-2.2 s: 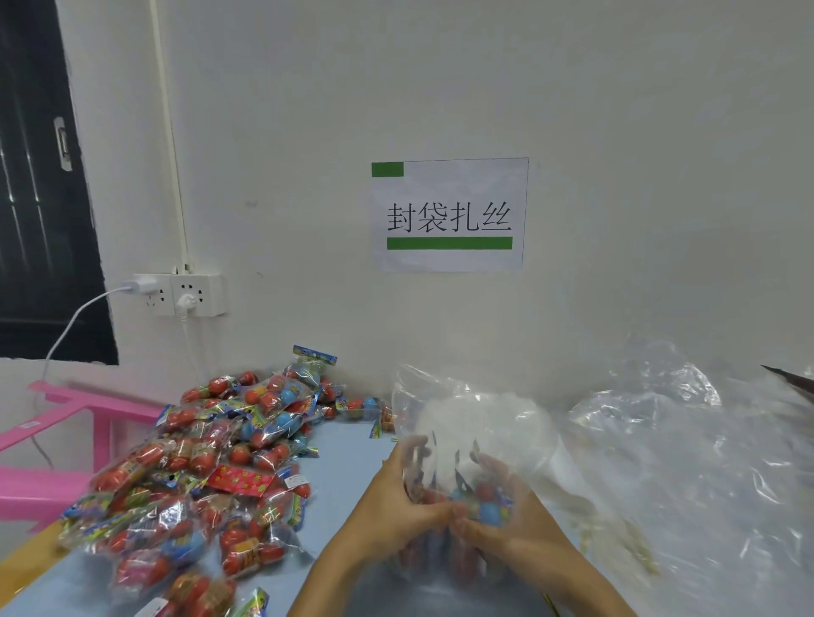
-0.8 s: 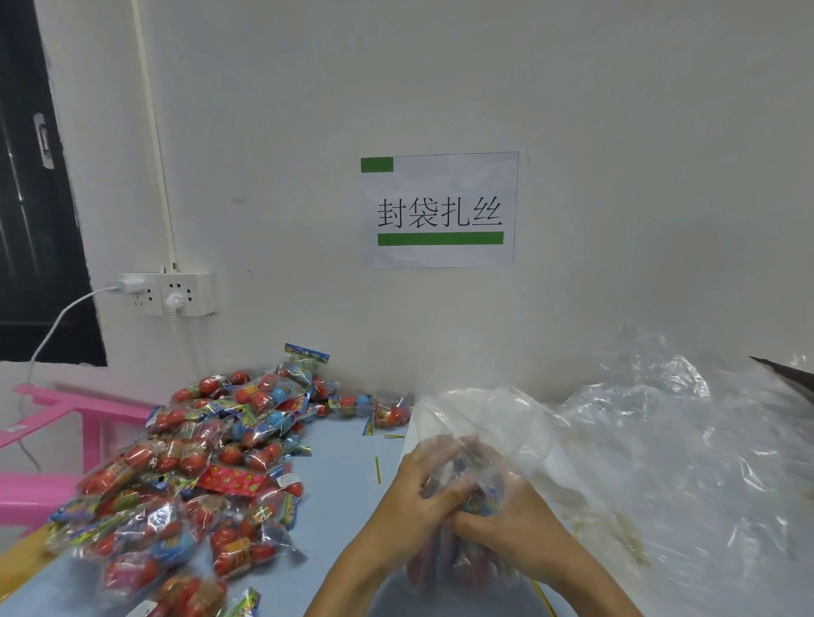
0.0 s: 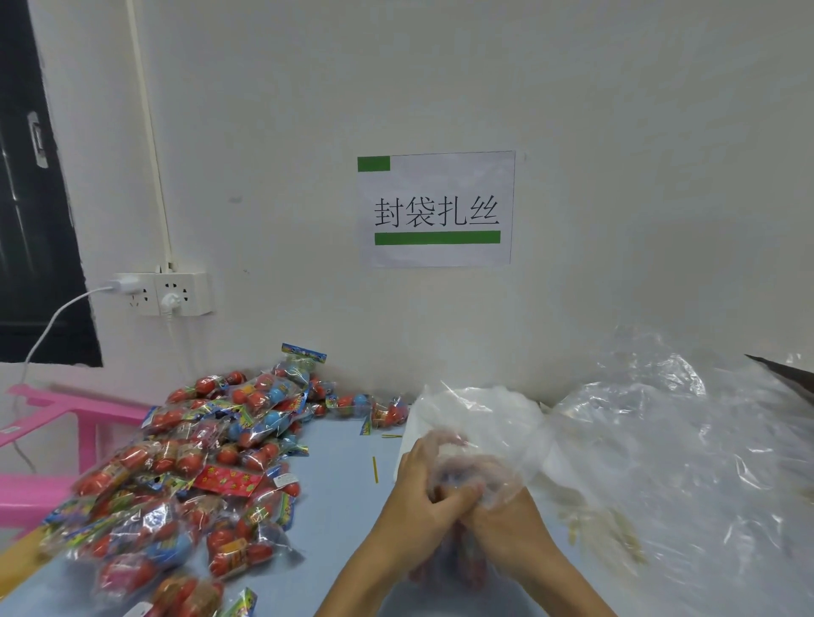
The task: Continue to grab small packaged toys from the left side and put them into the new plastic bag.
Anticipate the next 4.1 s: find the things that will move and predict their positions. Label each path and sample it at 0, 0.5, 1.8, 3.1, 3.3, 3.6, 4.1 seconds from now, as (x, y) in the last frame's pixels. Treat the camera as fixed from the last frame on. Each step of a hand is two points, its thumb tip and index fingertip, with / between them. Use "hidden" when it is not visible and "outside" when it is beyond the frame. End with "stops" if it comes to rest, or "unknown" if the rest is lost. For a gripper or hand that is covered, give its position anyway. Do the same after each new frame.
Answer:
clear plastic bag of packaged toys: (460, 522) (470, 520) (485, 497) (455, 496) (486, 476) (474, 482) (453, 481)
left hand: (481, 486)/(469, 437) (451, 462)/(473, 466) (441, 447)/(435, 436) (426, 439)/(462, 472) (433, 477)/(440, 446) (493, 526)/(466, 446) (443, 478)/(449, 461)
right hand: (441, 494)/(437, 484) (458, 464)/(455, 472) (508, 437)/(493, 450) (475, 441)/(460, 450) (520, 427)/(497, 435) (509, 434)/(496, 445) (492, 432)/(470, 442)

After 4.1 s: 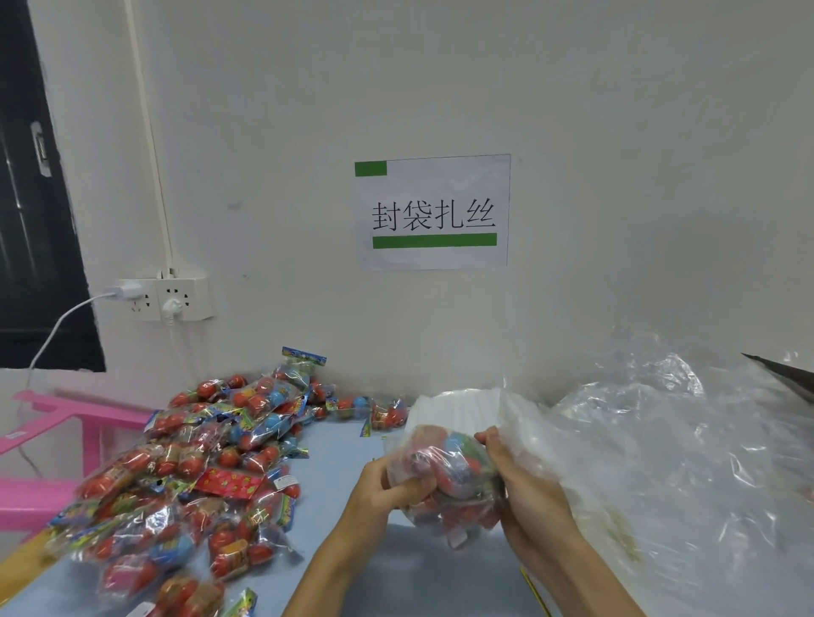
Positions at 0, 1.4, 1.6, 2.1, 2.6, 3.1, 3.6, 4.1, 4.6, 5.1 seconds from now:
clear plastic bag of packaged toys: (449, 481) (475, 479) (460, 486) (449, 492) (470, 507) (446, 516) (440, 515) (449, 519) (439, 518) (432, 514)
left hand: (439, 478)/(445, 461) (463, 477)/(454, 458) (428, 447)/(453, 462) (402, 439)/(441, 473) (451, 456)/(452, 427) (439, 429)/(454, 454) (440, 433)/(440, 473) (456, 459)/(473, 468) (439, 444)/(453, 446) (422, 441)/(423, 435)
right hand: (486, 433)/(466, 443) (501, 432)/(501, 454) (483, 433)/(488, 459) (472, 451)/(463, 441) (478, 465)/(465, 474) (428, 472)/(426, 488) (439, 467)/(427, 477) (451, 465)/(440, 472) (442, 476)/(434, 466) (504, 481)/(489, 483)

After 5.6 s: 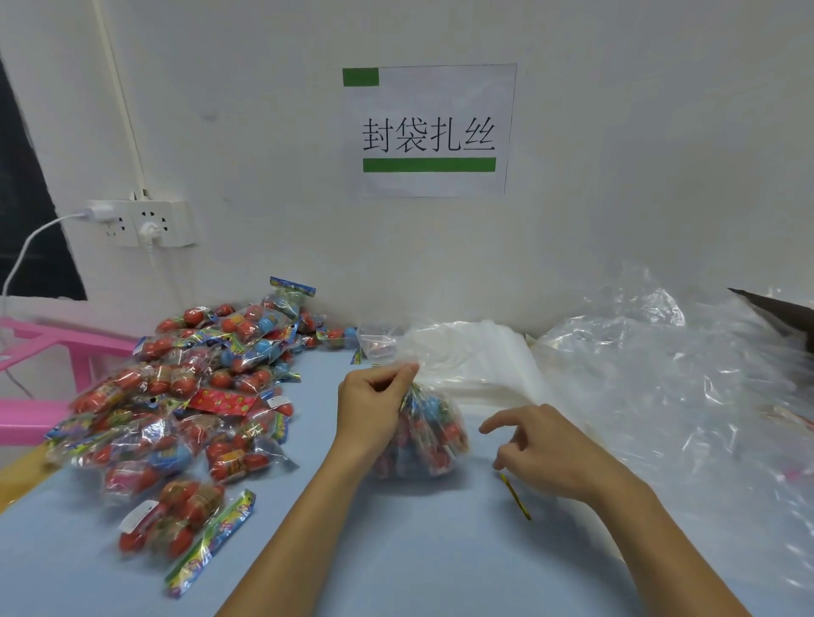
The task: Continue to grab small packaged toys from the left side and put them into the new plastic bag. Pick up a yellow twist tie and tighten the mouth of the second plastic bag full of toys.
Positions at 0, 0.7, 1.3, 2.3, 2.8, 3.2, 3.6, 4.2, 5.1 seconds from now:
clear plastic bag of packaged toys: (421, 429) (422, 429) (423, 429) (423, 429) (424, 430) (430, 433) (440, 437) (447, 439) (449, 449)
yellow twist tie: (516, 497) (516, 497) (516, 497) (502, 480) (506, 402) (468, 394) (447, 397) (447, 396) (449, 405)
left hand: (412, 365)/(412, 358) (412, 363)/(411, 359) (412, 364)/(413, 359) (411, 367)/(413, 361) (412, 367)/(413, 362) (420, 365)/(422, 360) (434, 370)/(438, 363) (443, 374)/(448, 369) (455, 372)/(469, 377)
right hand: (512, 451)/(478, 435) (515, 449)/(480, 422) (540, 439)/(502, 444) (527, 455)/(521, 463) (510, 406)/(488, 397) (464, 393)/(461, 387) (456, 397)/(450, 389) (460, 394)/(442, 388) (452, 403)/(438, 394)

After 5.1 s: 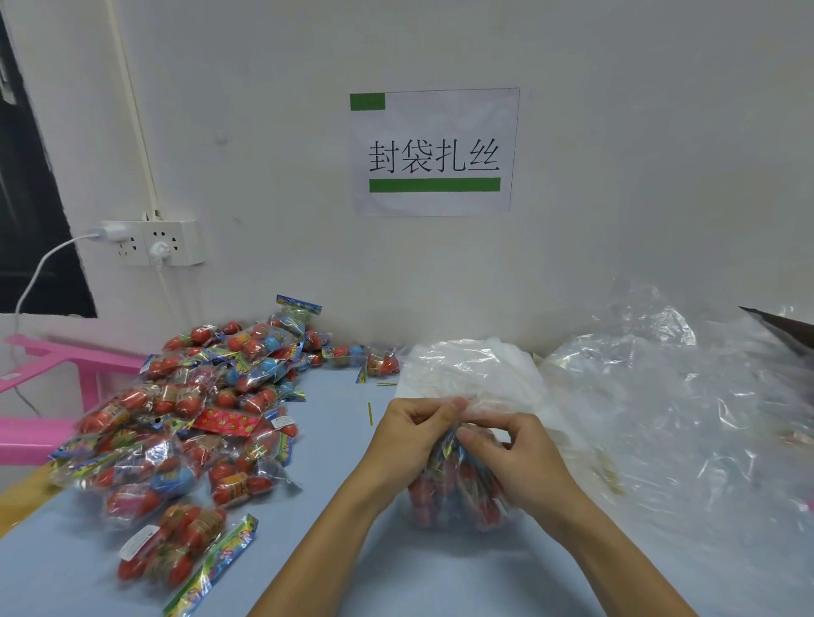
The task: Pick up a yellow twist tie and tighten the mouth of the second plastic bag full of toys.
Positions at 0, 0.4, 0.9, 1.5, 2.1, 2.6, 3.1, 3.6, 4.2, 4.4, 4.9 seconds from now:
clear plastic bag of packaged toys: (455, 475) (453, 474) (450, 471) (458, 468) (469, 479) (471, 479) (472, 483) (475, 482) (454, 455) stops
yellow twist tie: (455, 429) hidden hidden hidden hidden hidden hidden (462, 419) (442, 395) stops
left hand: (461, 394)/(475, 399) (460, 392)/(477, 402) (454, 389)/(467, 386) (450, 389)/(458, 383) (465, 390)/(478, 414) (467, 389)/(478, 414) (473, 392)/(474, 425) (463, 393)/(483, 413) (448, 397)/(446, 399) stops
right hand: (458, 427)/(444, 417) (462, 425)/(437, 418) (460, 439)/(425, 413) (477, 426)/(451, 416) (463, 423)/(455, 421) (468, 415)/(454, 415) (471, 434)/(452, 427) (469, 421)/(459, 419) (451, 389)/(442, 391) stops

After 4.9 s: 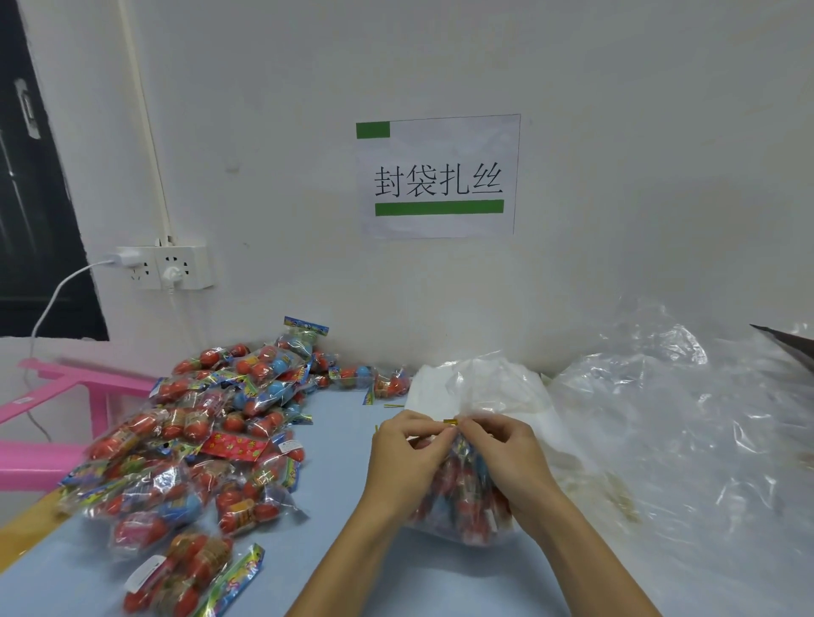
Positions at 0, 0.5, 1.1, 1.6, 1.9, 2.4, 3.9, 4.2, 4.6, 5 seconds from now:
left hand: (453, 424)/(458, 424) (452, 428)/(453, 428) (447, 424)/(454, 426) (438, 421)/(448, 424) (436, 419)/(446, 422) (450, 425)/(462, 422) (460, 433)/(467, 439) (458, 428)/(468, 442) (451, 426)/(456, 425) (433, 421)/(448, 430)

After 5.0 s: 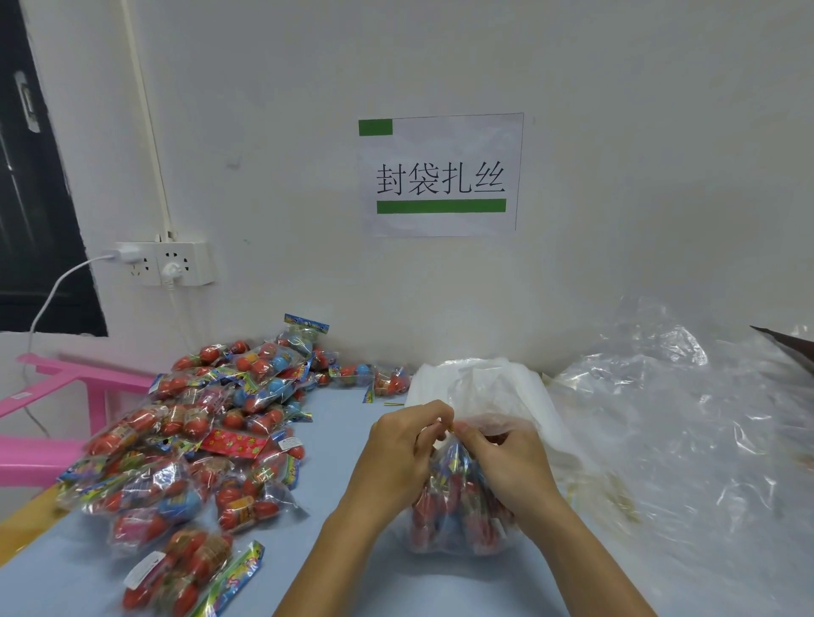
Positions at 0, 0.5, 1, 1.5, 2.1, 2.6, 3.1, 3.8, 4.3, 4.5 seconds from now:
left hand: (435, 420)/(449, 428) (455, 424)/(457, 434) (444, 415)/(458, 431) (443, 405)/(457, 431) (445, 426)/(456, 428) (432, 429)/(448, 428) (449, 438)/(452, 436) (441, 424)/(447, 430) (450, 422)/(450, 439) (445, 408)/(447, 443)
right hand: (455, 418)/(445, 423) (463, 413)/(456, 419) (459, 415)/(459, 419) (456, 415)/(460, 431) (456, 418)/(457, 427) (457, 422)/(454, 426) stops

